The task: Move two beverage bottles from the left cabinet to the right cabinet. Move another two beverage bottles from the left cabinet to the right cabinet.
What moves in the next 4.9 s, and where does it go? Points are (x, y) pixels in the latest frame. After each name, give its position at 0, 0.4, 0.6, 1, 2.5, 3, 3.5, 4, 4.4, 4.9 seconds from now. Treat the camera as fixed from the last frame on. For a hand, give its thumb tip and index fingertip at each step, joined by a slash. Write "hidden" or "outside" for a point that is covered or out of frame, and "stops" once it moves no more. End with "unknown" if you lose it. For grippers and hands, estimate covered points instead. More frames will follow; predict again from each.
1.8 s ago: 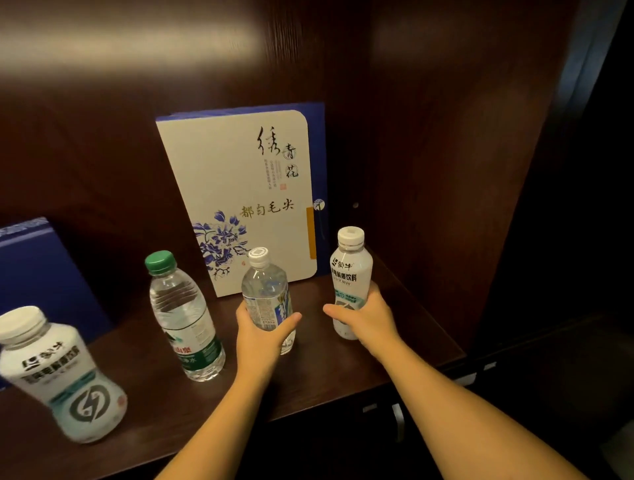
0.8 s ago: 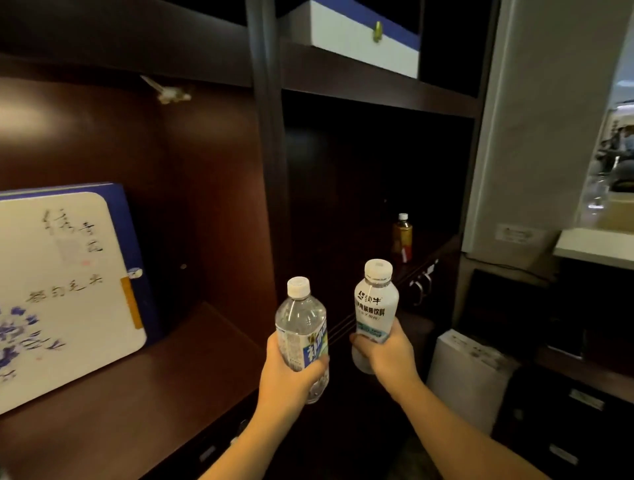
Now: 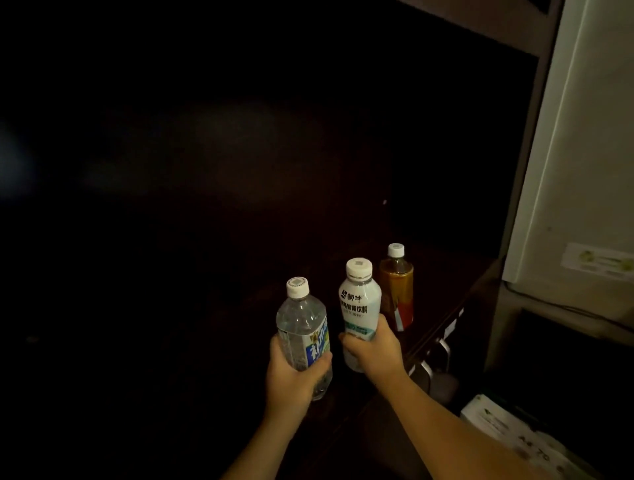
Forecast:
water bottle with green cap: hidden hidden hidden hidden hidden hidden outside (245, 395) (243, 367) (241, 378)
white drink bottle with teal label: hidden hidden hidden hidden hidden hidden hidden (146, 438) (158, 418) (139, 449)
left hand: (330, 358)/(300, 331) (334, 351)/(297, 323) (334, 362)/(291, 327) outside/(203, 422) unknown
right hand: (341, 339)/(357, 319) (340, 331)/(355, 314) (338, 340)/(360, 315) (311, 405)/(341, 364) unknown

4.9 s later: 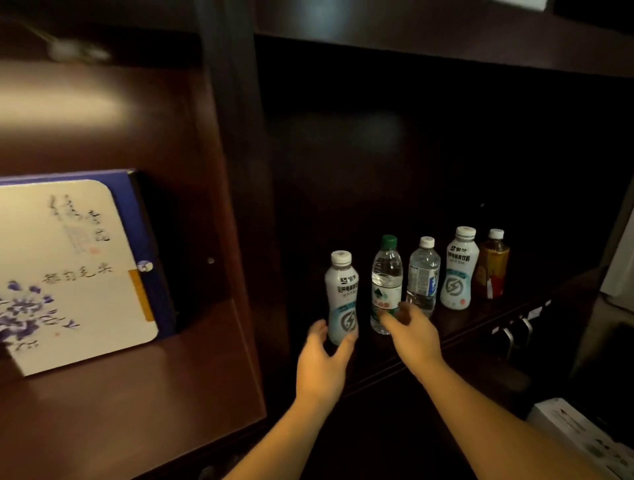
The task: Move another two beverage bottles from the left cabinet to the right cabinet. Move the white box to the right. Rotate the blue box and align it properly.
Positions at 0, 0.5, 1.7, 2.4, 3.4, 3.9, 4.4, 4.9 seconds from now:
white tea box with blue flowers: (67, 272) (67, 272) (80, 265) (45, 311) (62, 320) (96, 322) stops
left hand: (351, 334)/(321, 317) outside (53, 348)/(43, 333) outside outside outside outside outside
right hand: (379, 311)/(392, 305) (151, 393)/(186, 374) (136, 324)/(149, 303) (107, 406)/(134, 379) (117, 415)/(140, 381) outside/(149, 441) outside outside

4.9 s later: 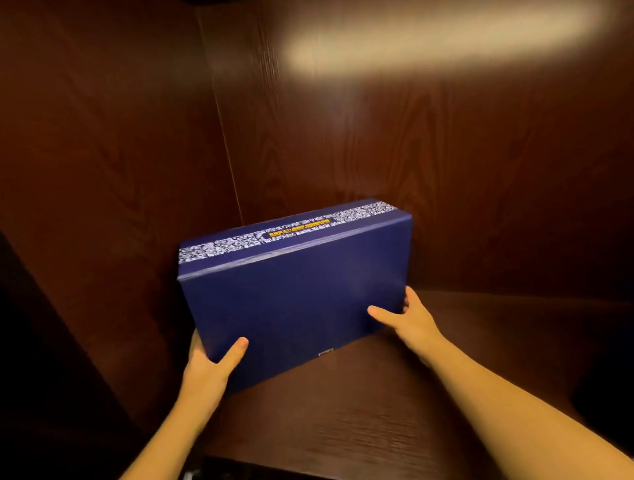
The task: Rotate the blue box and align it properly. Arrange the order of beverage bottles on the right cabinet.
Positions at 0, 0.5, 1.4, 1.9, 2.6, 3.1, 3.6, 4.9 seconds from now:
blue gift box: (302, 295) (291, 305) (274, 312) (367, 309) (365, 303) (344, 318) (338, 343) outside
left hand: (241, 337)/(218, 314) (278, 420)/(217, 378) (223, 374)/(242, 357) (404, 392)/(372, 361) (297, 267)/(284, 255) (273, 303)/(243, 289) (259, 365)/(229, 356) outside
right hand: (369, 309)/(389, 282) (353, 298)/(364, 271) (296, 414)/(314, 342) (464, 334)/(437, 331) (416, 386)/(464, 326) (445, 388)/(464, 337) (475, 414)/(483, 391) outside

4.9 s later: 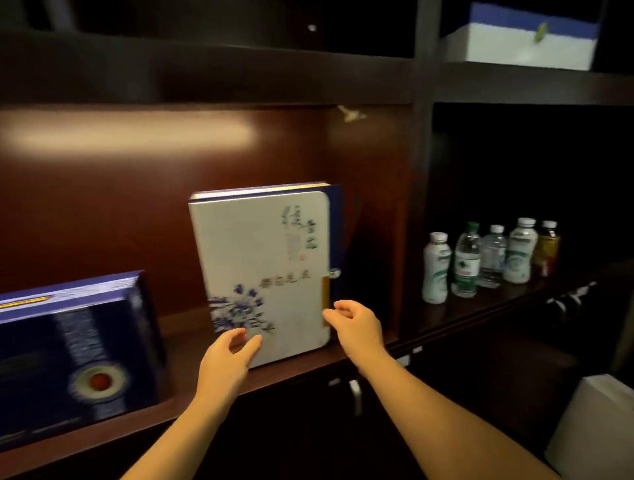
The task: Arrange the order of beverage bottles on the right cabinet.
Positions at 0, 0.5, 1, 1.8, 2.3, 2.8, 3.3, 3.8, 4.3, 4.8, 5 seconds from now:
left hand: (261, 335)/(248, 329) (443, 289)/(421, 284) (457, 290)/(422, 282) (447, 293)/(423, 286) (456, 296)/(427, 289) (510, 272)/(471, 267) (499, 279)/(482, 263) (508, 277)/(486, 264) (507, 277)/(484, 264) (506, 276)/(480, 264) (515, 292)/(482, 276)
right hand: (325, 308)/(333, 303) (465, 276)/(469, 274) (470, 281)/(481, 273) (455, 290)/(456, 276) (485, 286)/(488, 272) (505, 267)/(523, 262) (515, 271)/(510, 262) (535, 260)/(557, 259) (526, 267)/(539, 256) (532, 272)/(539, 258) (547, 273)/(558, 261)

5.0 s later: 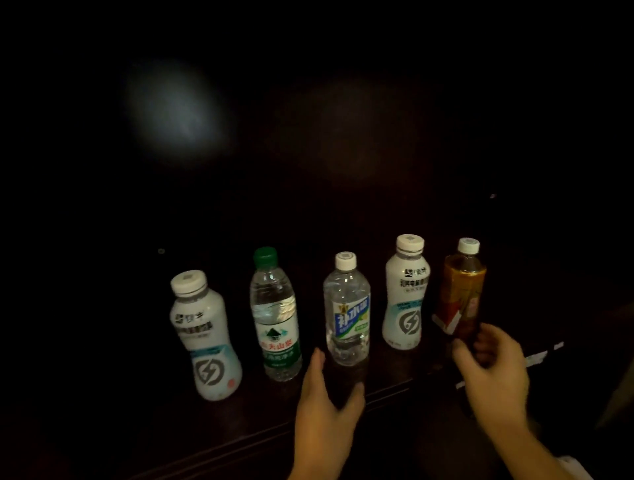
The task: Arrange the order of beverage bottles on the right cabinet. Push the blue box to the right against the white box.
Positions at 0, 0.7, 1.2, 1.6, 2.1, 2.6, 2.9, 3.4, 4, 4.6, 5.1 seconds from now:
white drink bottle with teal label: (405, 293) (405, 293) (405, 293) (407, 292) (353, 301) (352, 303) (352, 303) (352, 303) (352, 303) (352, 303) hidden
clear bottle with white cap and blue label: (348, 310) (336, 310) (317, 312) (312, 313) (312, 313) (312, 313) (312, 313) (312, 313) (312, 313) (312, 313) hidden
white drink bottle with teal label: (205, 336) (210, 332) (228, 328) (227, 330) (225, 330) (225, 329) (225, 329) (224, 329) (218, 339) stops
amber tea bottle: (462, 290) (462, 290) (462, 290) (462, 290) (462, 290) (462, 290) (456, 287) (388, 298) (387, 299) (387, 299) hidden
left hand: (364, 391)/(319, 346) (238, 378)/(217, 355) (257, 375)/(227, 354) (255, 375)/(219, 355) (254, 374)/(223, 357) (254, 376)/(221, 358) (254, 377)/(222, 357) (255, 374)/(221, 356) (215, 392)/(184, 367) outside unknown
right hand: (452, 345)/(479, 322) (320, 355)/(336, 328) (299, 365)/(314, 326) (389, 329)/(412, 306) (336, 342)/(351, 322) (443, 319)/(472, 309) (441, 323)/(451, 307) (371, 339)/(390, 311) (365, 338)/(385, 331) outside outside

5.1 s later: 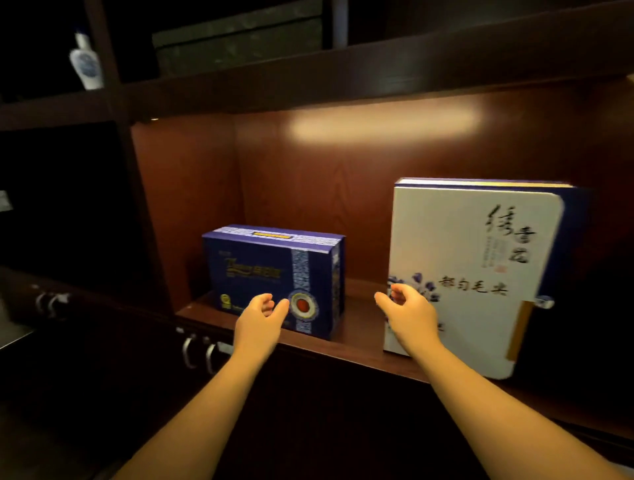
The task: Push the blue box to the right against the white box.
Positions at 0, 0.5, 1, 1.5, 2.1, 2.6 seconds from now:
blue gift box: (275, 280) (275, 280) (263, 276) (282, 280) (307, 283) (305, 281)
left hand: (286, 301)/(271, 298) (214, 280)/(198, 277) (231, 281)/(223, 273) (248, 281)/(237, 276) (269, 284)/(258, 278) (268, 284)/(256, 279)
right hand: (377, 291)/(390, 284) (300, 258)/(320, 242) (300, 257)/(312, 247) (324, 262)/(336, 251) (354, 266)/(367, 255) (353, 267)/(368, 255)

